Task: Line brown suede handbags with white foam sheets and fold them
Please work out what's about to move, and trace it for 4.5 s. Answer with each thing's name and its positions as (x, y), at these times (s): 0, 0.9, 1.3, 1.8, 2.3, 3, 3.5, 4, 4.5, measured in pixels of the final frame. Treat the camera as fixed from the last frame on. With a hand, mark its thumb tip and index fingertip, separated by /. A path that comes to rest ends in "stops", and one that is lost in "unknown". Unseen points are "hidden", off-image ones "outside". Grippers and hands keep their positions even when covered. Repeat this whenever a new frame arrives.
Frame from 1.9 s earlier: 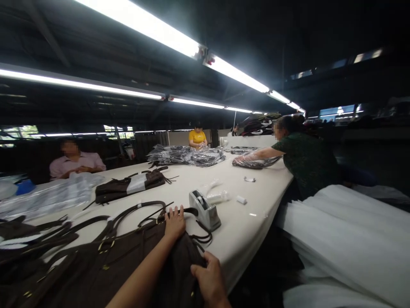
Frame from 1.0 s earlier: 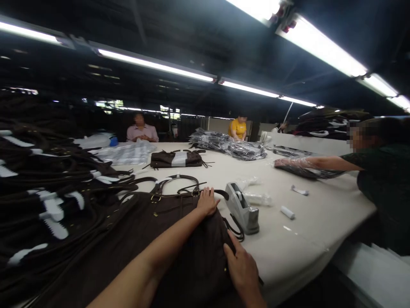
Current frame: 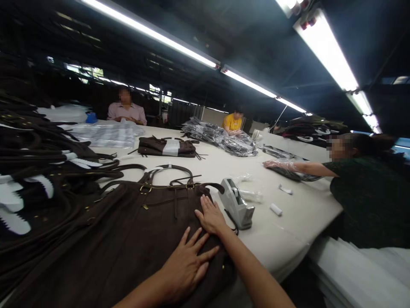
brown suede handbag: (154, 238) (146, 264) (158, 252) (157, 250) (168, 231) (162, 242) (164, 233) (168, 233) (164, 228)
left hand: (208, 267)/(221, 250) outside/(78, 299) outside/(82, 298) outside/(73, 295) (80, 268)/(84, 264) outside/(112, 285) (124, 282)/(115, 273) (122, 280)/(127, 258) unknown
right hand: (195, 212)/(201, 198) (207, 295)/(200, 261) (215, 307)/(218, 272) (217, 288)/(222, 276) (225, 235)/(228, 231) (220, 241)/(219, 237) (219, 235)/(216, 227) (207, 259)/(206, 235) (201, 238)/(203, 229)

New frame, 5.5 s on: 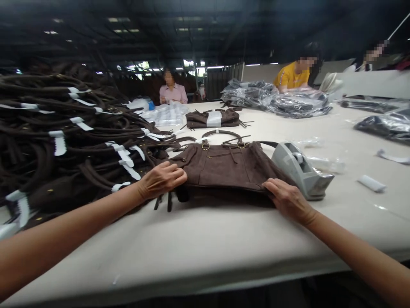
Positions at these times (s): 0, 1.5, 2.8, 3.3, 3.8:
brown suede handbag: (221, 171) (222, 178) (226, 200) (224, 195) (225, 194)
left hand: (182, 179)/(186, 180) (162, 195)/(172, 194) (175, 235)/(191, 231) (208, 217)/(205, 214) (205, 224)/(219, 211)
right hand: (270, 191)/(261, 189) (287, 211)/(269, 197) (287, 236)/(277, 217) (279, 206)/(269, 193) (297, 191)/(297, 199)

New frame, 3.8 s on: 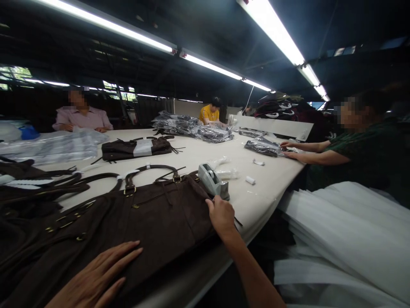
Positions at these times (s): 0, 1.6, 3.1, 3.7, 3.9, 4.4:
brown suede handbag: (147, 229) (105, 247) (127, 243) (134, 237) (133, 242) (120, 252)
left hand: (121, 280)/(140, 252) (34, 295)/(47, 276) outside/(64, 300) outside/(21, 307) (30, 295)/(39, 286) (21, 302)/(41, 281)
right hand: (210, 201)/(212, 208) (85, 213)/(93, 216) (74, 227)/(99, 226) (79, 215)/(98, 214) (70, 220)/(91, 219) (93, 230)/(63, 249)

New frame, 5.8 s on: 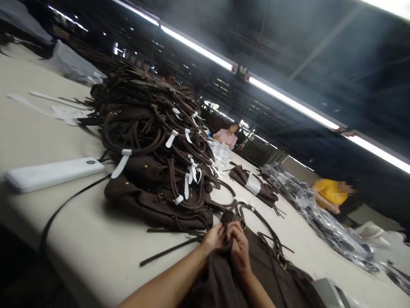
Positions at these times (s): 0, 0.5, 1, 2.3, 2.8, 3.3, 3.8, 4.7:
brown suede handbag: (247, 278) (247, 289) (252, 289) outside outside outside outside (243, 287)
right hand: (231, 234)/(230, 240) (233, 233)/(232, 238) (229, 233)/(227, 237) (210, 235)/(211, 224) (213, 233)/(212, 226) (216, 236)/(221, 222) (215, 242)/(222, 223) (228, 219)/(231, 215)

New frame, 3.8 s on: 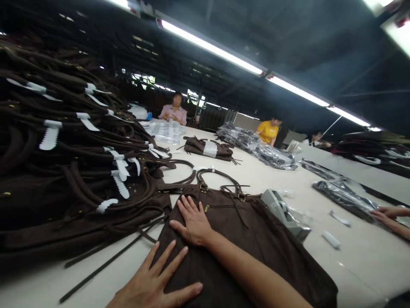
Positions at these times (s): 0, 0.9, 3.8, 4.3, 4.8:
brown suede handbag: (227, 248) (210, 238) (242, 236) (249, 232) (236, 227)
left hand: (173, 291)/(197, 288) (183, 276)/(183, 258) unknown
right hand: (170, 222)/(177, 201) (186, 193)/(189, 188) (308, 298)/(305, 274) (298, 276)/(289, 265) (272, 230)/(265, 223)

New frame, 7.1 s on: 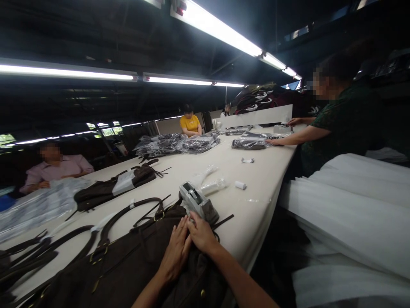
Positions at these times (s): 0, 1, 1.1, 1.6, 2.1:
brown suede handbag: (138, 269) (148, 279) (145, 281) (122, 299) outside
left hand: (191, 234)/(192, 219) (194, 238)/(191, 218) (195, 238)/(191, 218) (198, 238)/(192, 218) (169, 255)/(169, 235)
right hand: (188, 221)/(185, 215) (212, 274)/(211, 272) (214, 270)/(215, 284) (206, 303)/(201, 277) outside/(179, 289)

